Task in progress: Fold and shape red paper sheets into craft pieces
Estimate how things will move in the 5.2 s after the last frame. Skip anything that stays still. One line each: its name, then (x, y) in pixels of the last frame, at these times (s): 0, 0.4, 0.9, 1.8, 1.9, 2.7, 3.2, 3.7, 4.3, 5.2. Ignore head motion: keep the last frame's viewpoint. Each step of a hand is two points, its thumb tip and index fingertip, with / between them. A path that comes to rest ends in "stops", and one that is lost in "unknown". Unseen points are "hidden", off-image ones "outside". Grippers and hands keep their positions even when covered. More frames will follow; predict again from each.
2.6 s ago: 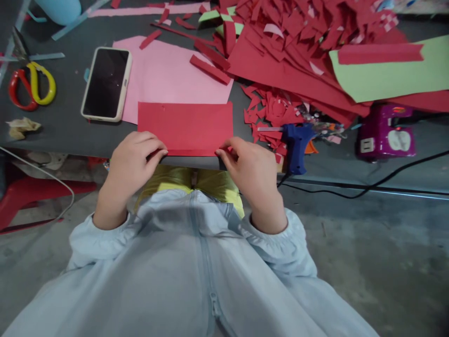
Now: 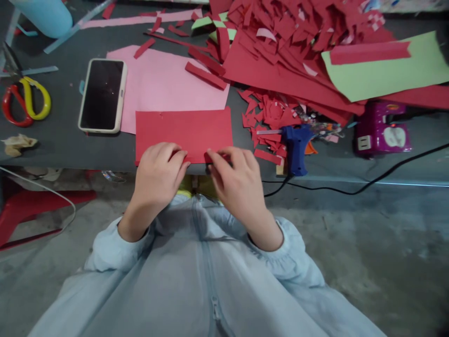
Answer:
left hand: (187, 163)/(185, 156) (187, 158)/(183, 160) (186, 155)/(182, 161) (186, 155)/(181, 159) (185, 153)/(181, 158) (185, 152)/(180, 156) (198, 174)/(205, 157) (191, 184)/(182, 155) (190, 185)/(186, 158) (208, 189)/(211, 167)
right hand: (212, 168)/(208, 152) (215, 158)/(219, 161) (213, 156)/(220, 160) (213, 156)/(220, 160) (213, 155)/(220, 159) (213, 153)/(221, 155) (215, 151)/(220, 156) (213, 152)/(220, 158) (217, 159)/(221, 165) (228, 164)/(235, 173)

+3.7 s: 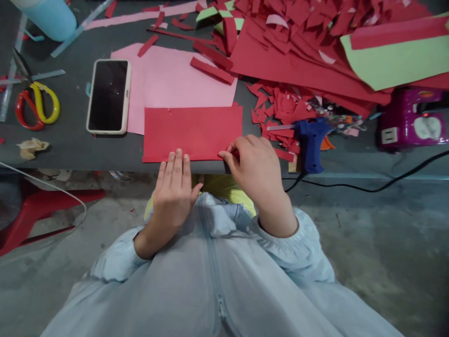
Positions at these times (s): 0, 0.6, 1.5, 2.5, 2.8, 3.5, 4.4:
left hand: (199, 183)/(189, 154) (198, 184)/(193, 157) (216, 187)/(219, 165) (228, 181)/(234, 156) (223, 180)/(224, 158) (178, 184)/(174, 163) (158, 186)/(152, 166)
right hand: (221, 150)/(228, 156) (226, 156)/(230, 163) (236, 162)/(244, 171) (239, 149)/(243, 154) (238, 150)/(244, 153) (239, 151)/(244, 159) (238, 151)/(244, 158)

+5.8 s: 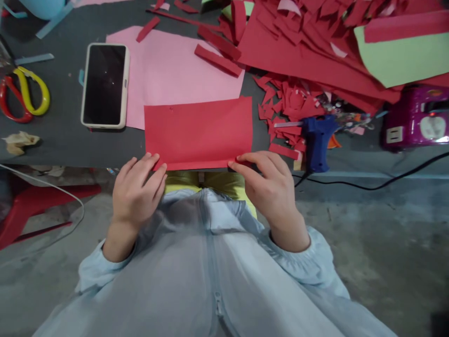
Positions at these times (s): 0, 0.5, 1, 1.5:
left hand: (162, 177)/(167, 168) (154, 185)/(163, 170) (148, 184)/(158, 166) (144, 184)/(156, 169)
right hand: (244, 168)/(230, 166) (247, 171)/(231, 168) (259, 172)/(234, 170) (262, 175)/(234, 171)

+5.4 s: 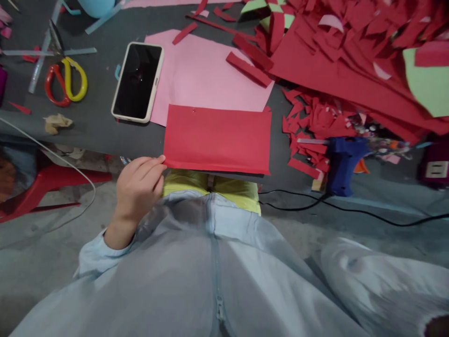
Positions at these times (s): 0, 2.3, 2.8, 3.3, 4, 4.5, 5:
rectangular red paper sheet: (217, 139) (220, 140) (221, 140) (219, 137) (219, 139) (211, 135) (209, 135)
left hand: (158, 173)/(169, 167) (158, 174)/(170, 167) (158, 174)/(169, 168) (161, 170)/(171, 164) (231, 194)/(234, 193) (177, 171)/(178, 168) (173, 167)/(175, 165)

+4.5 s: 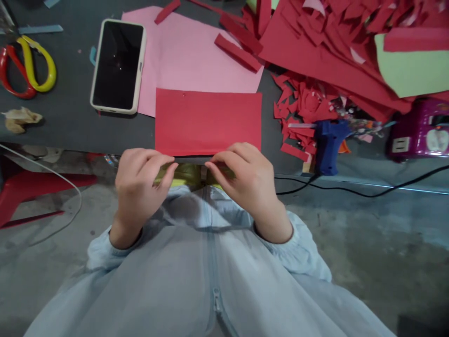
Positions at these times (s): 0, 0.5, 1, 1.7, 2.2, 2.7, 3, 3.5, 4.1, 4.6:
left hand: (173, 166)/(174, 162) (167, 162)/(169, 160) (159, 163)/(162, 162) (159, 164)/(159, 158) (172, 175)/(175, 154) (173, 176)/(175, 153) (175, 173)/(176, 150) (180, 173)/(179, 147) (184, 176)/(176, 150) (168, 174)/(163, 151)
right hand: (210, 162)/(213, 167) (198, 158)/(198, 161) (201, 167)/(195, 159) (188, 156)/(191, 156) (188, 145)/(195, 150) (189, 145)/(195, 150) (199, 145)/(206, 151) (213, 143)/(221, 151) stops

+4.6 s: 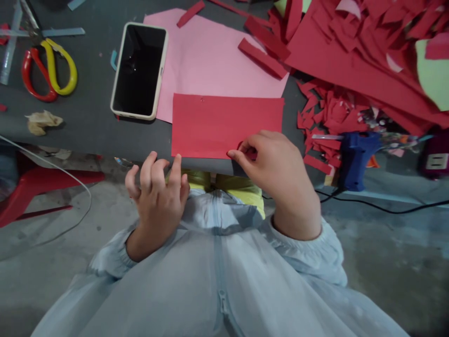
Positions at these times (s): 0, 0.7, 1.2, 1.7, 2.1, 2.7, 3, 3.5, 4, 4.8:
left hand: (184, 180)/(181, 157) (203, 181)/(203, 156) (204, 179)/(198, 154) (206, 179)/(205, 157) (216, 180)/(210, 154) (226, 180)/(230, 155) (228, 181)/(234, 154) (240, 181)/(248, 156) (240, 181)/(252, 157) (246, 180)/(266, 157)
right hand: (231, 151)/(239, 158) (231, 150)/(238, 158) (232, 151)/(238, 158) (232, 151)/(237, 158) (255, 150)/(262, 158) (259, 151)/(264, 159) (259, 150)/(264, 159) (262, 151)/(264, 157) (281, 152)/(279, 160) (297, 150)/(288, 160)

